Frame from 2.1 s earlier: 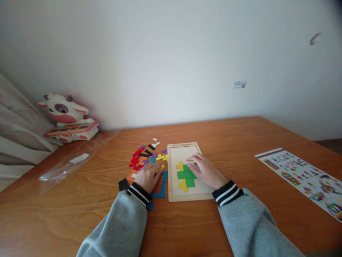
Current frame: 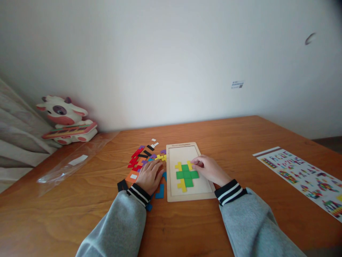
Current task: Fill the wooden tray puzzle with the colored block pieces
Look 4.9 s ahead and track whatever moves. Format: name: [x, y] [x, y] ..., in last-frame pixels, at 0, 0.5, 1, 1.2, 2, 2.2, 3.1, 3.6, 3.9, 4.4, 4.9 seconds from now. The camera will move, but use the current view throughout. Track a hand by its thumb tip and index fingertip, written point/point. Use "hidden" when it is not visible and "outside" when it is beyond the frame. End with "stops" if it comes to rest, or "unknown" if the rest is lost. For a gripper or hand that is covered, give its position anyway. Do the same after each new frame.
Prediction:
yellow T-shaped block: [159, 157] [160, 160] [158, 166] [159, 166] [176, 181] [180, 188] [182, 187] [200, 177] [196, 186] stops
left hand: [162, 170]/[163, 164] [160, 166]/[160, 160] [160, 167]/[160, 161] [160, 167]/[160, 160] [170, 181]/[176, 180] [175, 187]/[181, 185] [181, 184]/[185, 183] [171, 175]/[177, 172] [178, 185]/[184, 184] [181, 192]/[186, 191] [181, 192]/[185, 191]
right hand: [194, 165]/[191, 165] [194, 162]/[192, 162] [196, 157]/[194, 157] [196, 157]/[194, 157] [180, 174]/[177, 171] [178, 181]/[174, 178] [184, 187]/[182, 177] [201, 174]/[200, 174] [198, 183]/[197, 184] stops

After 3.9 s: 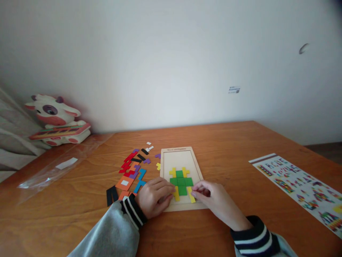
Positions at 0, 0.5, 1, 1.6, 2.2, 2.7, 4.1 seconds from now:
left hand: [171, 193]/[178, 192] [174, 201]/[179, 200] [174, 201]/[179, 200] [174, 202]/[178, 200] [172, 197]/[177, 194] [160, 180]/[163, 174] [139, 182]/[136, 177]
right hand: [193, 191]/[192, 192] [191, 190]/[193, 191] [191, 190]/[193, 191] [195, 185]/[192, 181] [196, 185]/[193, 180] [196, 183]/[194, 180] [197, 182]/[196, 179]

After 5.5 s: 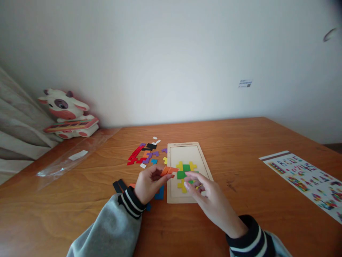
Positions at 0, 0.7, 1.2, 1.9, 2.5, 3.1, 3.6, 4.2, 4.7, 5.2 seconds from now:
orange U-shaped block: [166, 171] [171, 178] [174, 185] [176, 187] [179, 186] [179, 187] [177, 190] stops
orange U-shaped block: [173, 171] [212, 174] [209, 182] [206, 186] [207, 187] [205, 188] [202, 189] [201, 192] stops
green square block: [189, 175] [189, 175] [189, 175] [189, 175] [189, 175] [189, 175] [189, 175] [189, 175] [187, 177] [183, 178]
left hand: [172, 177]/[169, 174] [173, 178]/[172, 172] [174, 182]/[175, 175] [175, 190]/[179, 183] [176, 191]/[182, 184] [177, 190]/[182, 184] [175, 193]/[180, 187] [177, 195]/[184, 179] [179, 198]/[183, 181] [176, 192]/[179, 183]
right hand: [187, 183]/[184, 175] [211, 173]/[208, 168] [209, 178]/[207, 178] [203, 181]/[205, 183] [205, 190]/[201, 181] [204, 192]/[200, 182] [200, 192]/[197, 184] [200, 184]/[195, 174] [195, 190]/[189, 173] [193, 194]/[184, 174]

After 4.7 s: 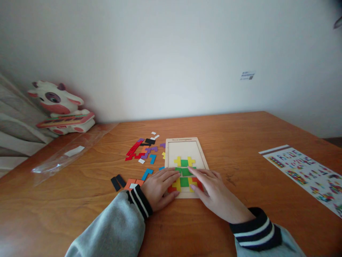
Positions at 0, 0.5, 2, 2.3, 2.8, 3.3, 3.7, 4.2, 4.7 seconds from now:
orange U-shaped block: [172, 189] [172, 189] [172, 189] [178, 188] stops
black bar block: [115, 183] [115, 183] [115, 183] [115, 183] [115, 183] [115, 183] [115, 185] [107, 185] [124, 183]
black bar block: [121, 181] [121, 181] [121, 181] [121, 181] [121, 181] [121, 181] [121, 181] [114, 184] [147, 166]
left hand: [177, 192]/[182, 176] [175, 186]/[178, 178] [173, 192]/[181, 189] [175, 194]/[184, 186] [171, 179]/[175, 171] [120, 176]/[120, 169] [117, 190]/[116, 177] [112, 189]/[111, 176] [128, 187]/[127, 175]
right hand: [194, 185]/[188, 168] [191, 189]/[183, 169] [206, 181]/[191, 168] [203, 184]/[187, 169] [199, 185]/[186, 170] [197, 181]/[190, 170] [136, 194]/[131, 188] [121, 186]/[122, 177] [150, 170]/[142, 157]

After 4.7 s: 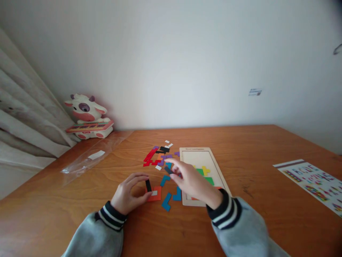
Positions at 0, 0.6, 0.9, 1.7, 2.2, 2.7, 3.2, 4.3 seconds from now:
black bar block: [149, 186] [189, 187] [193, 188] [194, 190] [194, 190] [195, 188] [196, 190] [197, 191]
black bar block: [169, 171] [222, 172] [227, 171] [227, 181] [232, 187] [232, 185] [226, 180] [229, 192]
left hand: [150, 190]/[150, 179] [188, 193]/[188, 183] [192, 196]/[195, 189] [194, 200]/[199, 189] [193, 198]/[197, 187] [192, 196]/[196, 186] [194, 196]/[197, 191] [196, 210]/[197, 191]
right hand: [173, 175]/[165, 163] [222, 173]/[216, 168] [227, 169]/[222, 168] [227, 182]/[221, 185] [221, 195]/[225, 185] [227, 188]/[228, 185] [226, 179]/[220, 172] [221, 187]/[219, 180]

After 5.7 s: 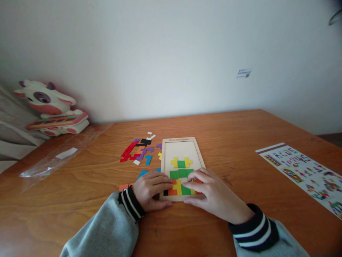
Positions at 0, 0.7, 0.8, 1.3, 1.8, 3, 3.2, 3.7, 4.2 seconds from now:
small white rectangular block: [136, 162] [136, 162] [136, 162] [136, 162] hidden [181, 198] [181, 192] [186, 192] [186, 192]
green square block: [186, 190] [185, 185] stops
left hand: [172, 204]/[175, 187] [172, 204]/[174, 188] [172, 204]/[174, 188] [172, 201]/[173, 186] [136, 162]/[137, 161] [175, 200]/[180, 200] [174, 193]/[181, 193] stops
right hand: [186, 201]/[181, 187] [187, 202]/[183, 188] [187, 202]/[183, 188] [186, 199]/[182, 183] [194, 180]/[187, 170] [183, 198]/[176, 197] [182, 195]/[177, 191] [187, 188]/[185, 191] [186, 188]/[187, 184]

